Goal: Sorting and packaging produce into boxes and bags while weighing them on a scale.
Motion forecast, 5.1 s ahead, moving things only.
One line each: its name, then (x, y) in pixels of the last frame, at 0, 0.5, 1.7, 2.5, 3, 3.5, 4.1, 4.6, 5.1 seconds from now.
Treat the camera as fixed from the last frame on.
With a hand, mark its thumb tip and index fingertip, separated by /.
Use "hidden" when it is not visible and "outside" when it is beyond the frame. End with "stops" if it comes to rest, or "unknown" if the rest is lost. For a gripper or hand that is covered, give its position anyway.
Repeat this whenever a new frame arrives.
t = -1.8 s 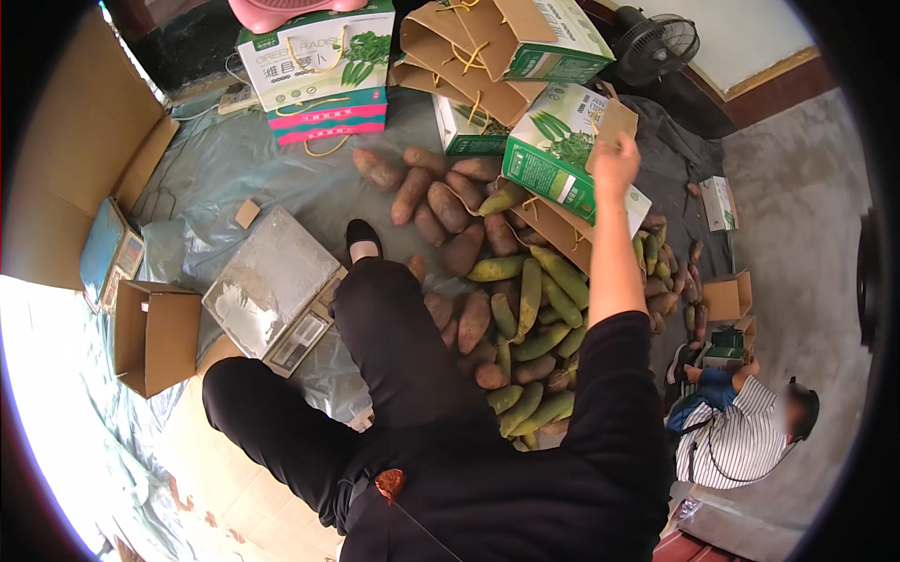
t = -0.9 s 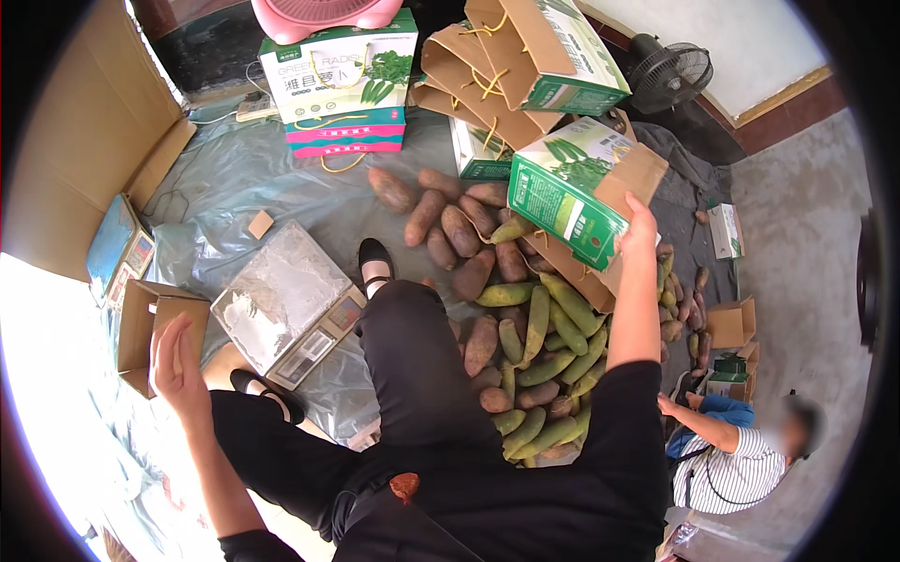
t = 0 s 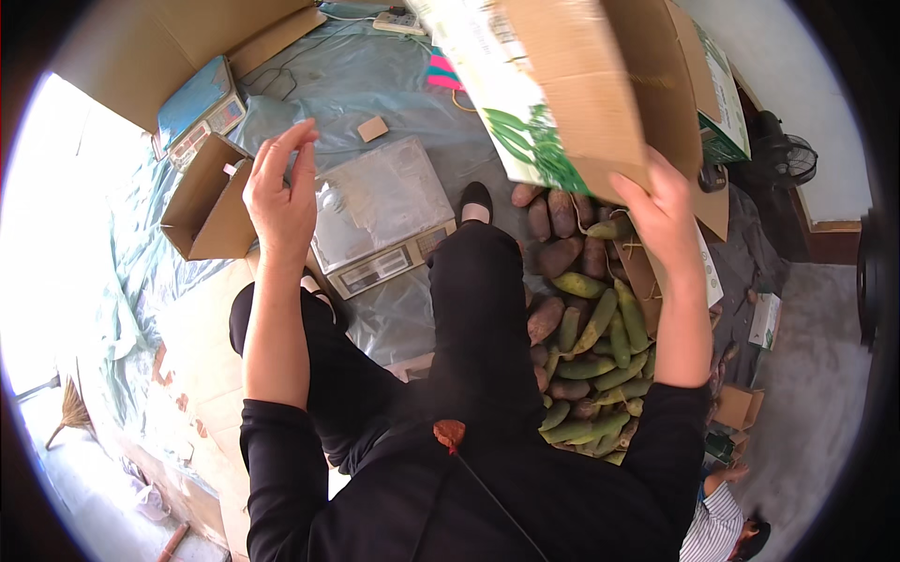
green and white cardboard gift box with yellow handles: (570, 91) (359, 177) (372, 188) (373, 189) (364, 192) (364, 191) (379, 182) (367, 193) (371, 194)
green radish: (596, 320) (596, 320) (596, 320) (600, 312) (587, 298) (516, 138) (321, 222) hidden hidden
left hand: (309, 150)/(311, 126) (334, 169)/(335, 150) (340, 244)/(335, 235) (343, 247)/(345, 238) (338, 253)/(342, 247) (343, 253)/(346, 244) (337, 250)/(338, 239) (331, 254)/(334, 242) (329, 254)/(332, 246)
right hand: (621, 179)/(623, 164) (456, 189)/(452, 190) (581, 363)/(586, 355) (582, 331)/(602, 332) (578, 321)/(588, 316) (549, 189)/(548, 136) (343, 218)/(340, 207) (554, 180)/(558, 171) (630, 322)/(648, 311)

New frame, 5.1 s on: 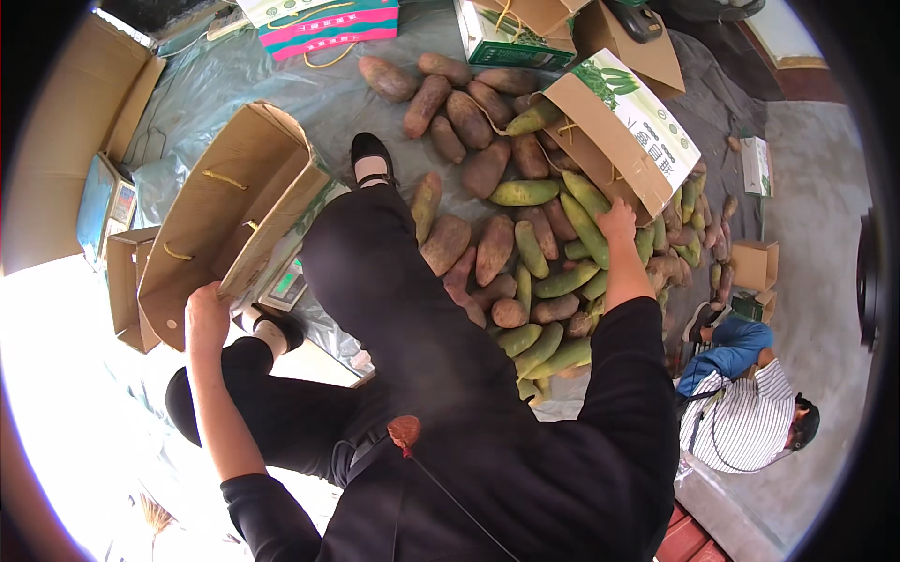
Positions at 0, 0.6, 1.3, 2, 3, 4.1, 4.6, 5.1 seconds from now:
green radish: (588, 195) (584, 196) (302, 100) (277, 185) stops
green radish: (584, 229) (584, 229) (584, 229) (584, 229) (560, 223) (382, 103) (230, 214) hidden
left hand: (225, 301)/(228, 290) (225, 309)/(233, 292) (230, 298)/(237, 287) (229, 297)/(231, 285) (231, 300)/(233, 293) (247, 309)/(254, 298) (233, 299)/(240, 285) (231, 299)/(233, 286)
right hand: (598, 215)/(615, 196) (591, 228)/(611, 208) (335, 135)/(310, 76) (253, 194)/(241, 167) (564, 248)/(581, 224) (397, 140)/(405, 72) (257, 193)/(235, 168) (532, 232)/(537, 214)

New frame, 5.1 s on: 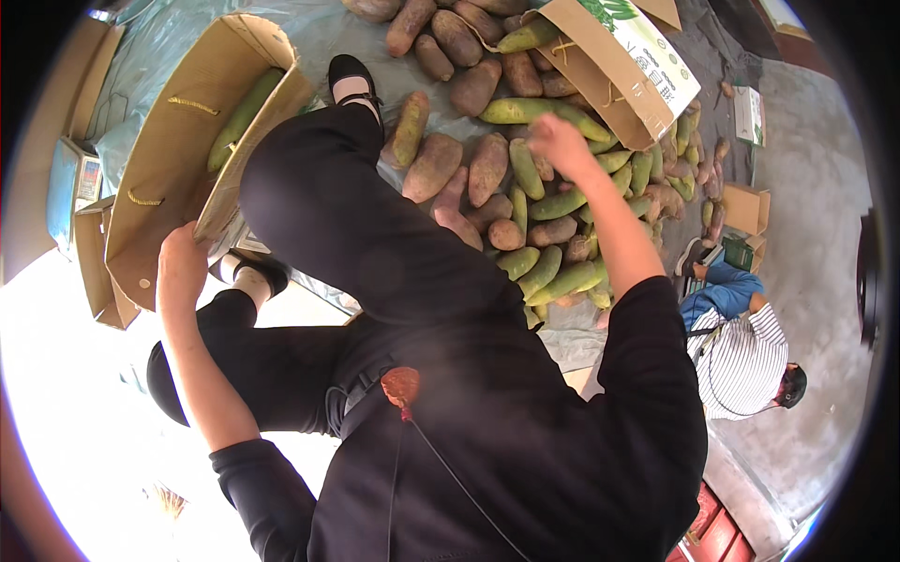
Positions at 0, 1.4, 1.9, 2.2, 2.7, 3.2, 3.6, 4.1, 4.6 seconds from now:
green and white cardboard gift box with yellow handles: (204, 157) (200, 163) (204, 165) (194, 176) (204, 160) (198, 163) (201, 165) (195, 165) (192, 169)
reddish-brown root vegetable: (503, 235) (467, 64) (197, 164) (196, 189) stops
green radish: (516, 263) hidden hidden hidden hidden hidden (527, 219) (487, 19) (244, 102)
left hand: (202, 243)/(203, 229) (217, 247)/(220, 239) (219, 247)/(224, 237) (206, 242)/(212, 237) (206, 242)/(208, 229) (207, 249)/(210, 239) (219, 247)/(223, 243) (218, 245)/(220, 237) (232, 239)/(232, 235)
right hand: (530, 146)/(534, 127) (463, 82)/(486, 26) (168, 185)/(169, 119) (189, 116)/(191, 85) (499, 192)/(498, 176) (508, 272)/(499, 259) (524, 233)/(523, 204) (528, 26)/outside (218, 89)/(218, 54)

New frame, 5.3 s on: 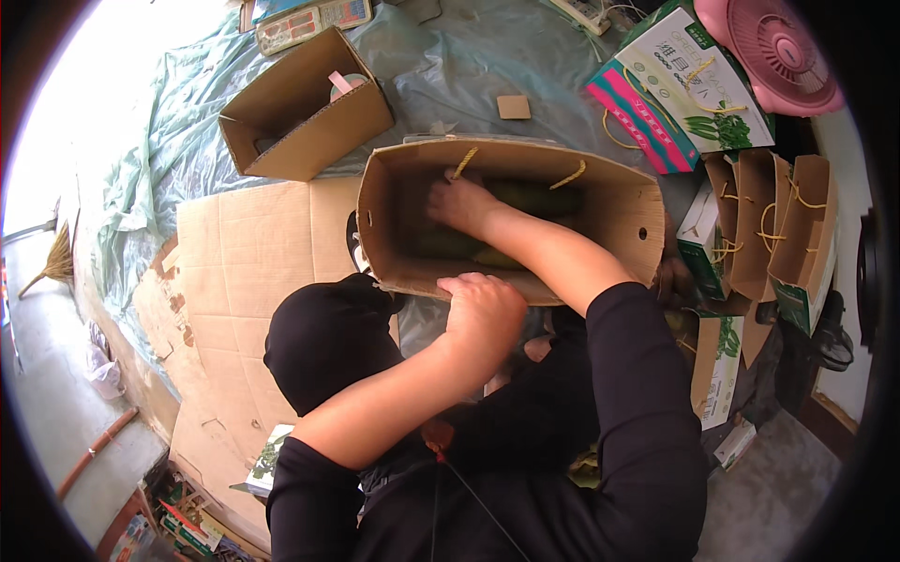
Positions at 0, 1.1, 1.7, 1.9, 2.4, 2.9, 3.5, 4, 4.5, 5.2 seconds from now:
green and white cardboard gift box with yellow handles: (506, 218) (543, 229) (530, 214) (529, 214) (519, 211) (516, 214) (525, 216) (535, 228) (529, 217) (526, 218)
reddish-brown root vegetable: (439, 201) (418, 190) stops
green radish: (596, 392) (596, 392) (587, 385) (588, 388) (593, 388) (701, 350) (547, 219) stops
green radish with a long root: (561, 463) (561, 463) (561, 463) (561, 463) (561, 463) (561, 463) (561, 463) (561, 463) (547, 454) (573, 430)
left hand: (488, 304)/(483, 297) (488, 301)/(494, 278) (472, 300)/(474, 276) (472, 302)/(474, 279) (461, 297)/(462, 279) (466, 291)/(466, 282) (464, 281)/(466, 278) (475, 292)/(468, 280) (467, 289)/(463, 274) (463, 290)/(461, 275)
right hand: (451, 217)/(440, 211) (630, 381)/(639, 370) (593, 386)/(611, 377) (589, 379)/(610, 370) (591, 388)/(608, 380) (713, 387)/(730, 371) (667, 259)/(668, 232) (618, 384)/(623, 379) (525, 454)/(524, 447) (575, 423)/(591, 415)

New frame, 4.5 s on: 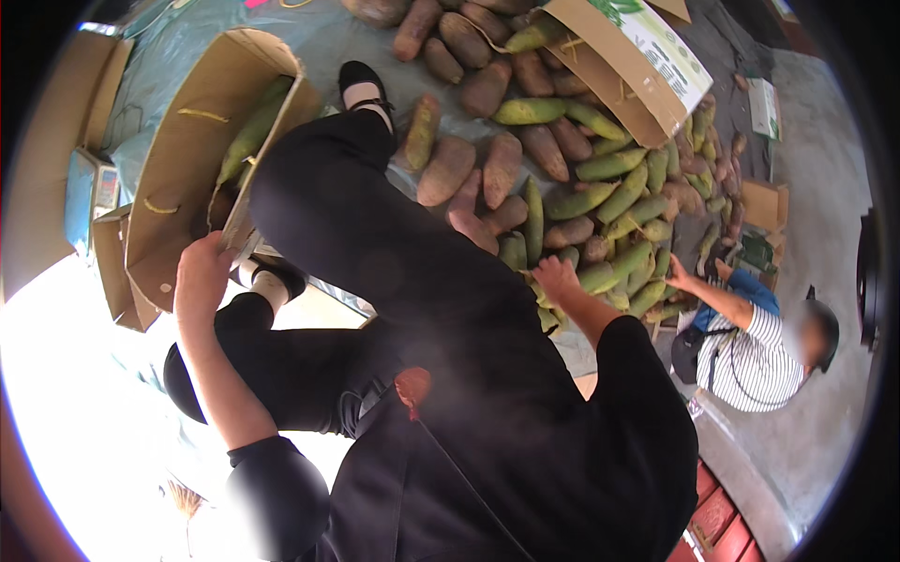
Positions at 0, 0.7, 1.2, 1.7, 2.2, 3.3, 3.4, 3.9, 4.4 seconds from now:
green radish with a long root: (560, 267) (555, 225) outside (237, 185) stops
green radish: hidden hidden hidden hidden hidden (525, 243) (529, 231) (557, 100) (206, 175)
right hand: (548, 283)/(542, 277) (554, 216)/(563, 195) outside (280, 64)/(290, 50) (554, 191)/(556, 193) (514, 256)/(527, 243) (519, 255)/(531, 245) (590, 104)/(602, 79) (250, 55)/(252, 28)

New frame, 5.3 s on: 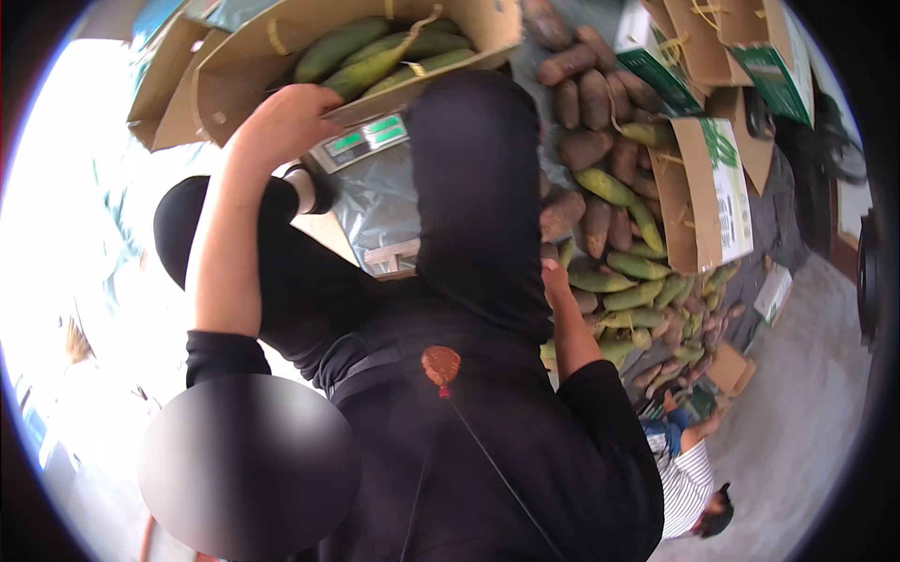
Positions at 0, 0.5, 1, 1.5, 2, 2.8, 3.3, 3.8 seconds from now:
green and white cardboard gift box with yellow handles: (354, 63) (352, 61) (342, 61) (344, 61) (345, 55) (325, 56) (315, 59) (322, 47)
green radish: (600, 280) (600, 280) (600, 280) (590, 278) (601, 260) outside (369, 9) (369, 76)
left hand: (327, 128)/(330, 107) (322, 134)/(326, 113) (322, 132)/(325, 111) (359, 122)/(340, 95) (343, 129)/(329, 107) (283, 86)/(274, 93) (234, 65)/(234, 59) (204, 71)/(196, 60)
right hand: (529, 265)/(532, 262) (534, 274)/(536, 272) (593, 279)/(599, 277) (606, 268)/(600, 281) (598, 257)/(608, 264) (590, 15)/outside (421, 30)/outside outside

